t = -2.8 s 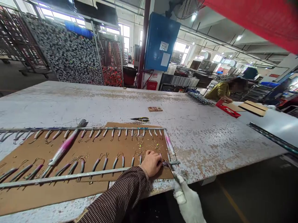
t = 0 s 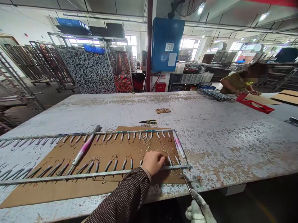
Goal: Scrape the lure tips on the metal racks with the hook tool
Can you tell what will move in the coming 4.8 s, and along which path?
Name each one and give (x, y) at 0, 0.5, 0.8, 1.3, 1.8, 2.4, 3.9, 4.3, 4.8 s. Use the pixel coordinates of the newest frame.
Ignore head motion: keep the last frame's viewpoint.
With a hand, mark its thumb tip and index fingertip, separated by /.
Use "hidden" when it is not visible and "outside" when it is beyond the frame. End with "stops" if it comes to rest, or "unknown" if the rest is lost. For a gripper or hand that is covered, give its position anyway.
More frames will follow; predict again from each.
long metal scraping tool: hidden hidden hidden (186, 186) (180, 180) (181, 180) (187, 182) (187, 180) (179, 180)
left hand: (162, 156)/(162, 159) (159, 161)/(154, 161) (161, 161)/(159, 163) (164, 164)/(163, 166) (163, 163)/(163, 167) (163, 164)/(163, 167) (164, 166)/(163, 167) stops

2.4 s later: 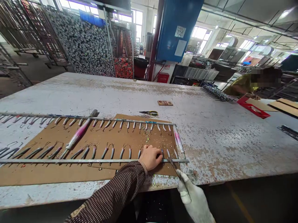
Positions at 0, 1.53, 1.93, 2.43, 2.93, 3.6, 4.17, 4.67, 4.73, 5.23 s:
long metal scraping tool: (178, 172) (183, 174) (184, 173) (176, 172) (185, 168) (187, 168) (187, 166) (174, 173) (178, 172) (175, 168)

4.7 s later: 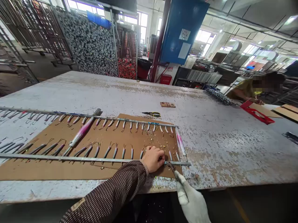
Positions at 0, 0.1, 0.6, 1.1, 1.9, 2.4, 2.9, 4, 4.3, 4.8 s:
long metal scraping tool: (176, 175) (181, 174) (177, 170) (176, 168) (180, 176) (177, 173) (187, 172) (176, 176) (179, 179) (188, 172)
right hand: (182, 184)/(178, 172) (183, 183)/(179, 171) (184, 183)/(181, 170) (179, 178)/(175, 167) (182, 184)/(179, 172) (181, 183)/(177, 171) (183, 183)/(184, 171) (183, 186)/(180, 176) (184, 186)/(181, 175) (186, 182)/(186, 172)

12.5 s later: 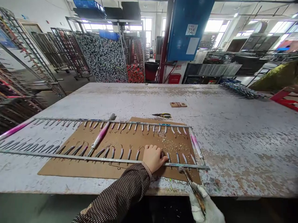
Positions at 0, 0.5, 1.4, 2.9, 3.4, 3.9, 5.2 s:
long metal scraping tool: (193, 187) (190, 185) hidden (202, 177) (186, 182) hidden (194, 182)
left hand: (167, 158)/(160, 156) (168, 159)/(167, 160) (169, 161)/(169, 162) stops

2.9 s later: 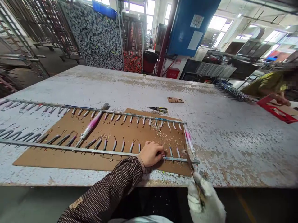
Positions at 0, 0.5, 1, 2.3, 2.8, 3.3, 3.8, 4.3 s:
long metal scraping tool: (194, 174) (179, 178) hidden (187, 178) (181, 180) (174, 176) (188, 175) (174, 175)
right hand: (186, 185)/(188, 174) (182, 187)/(181, 175) unknown

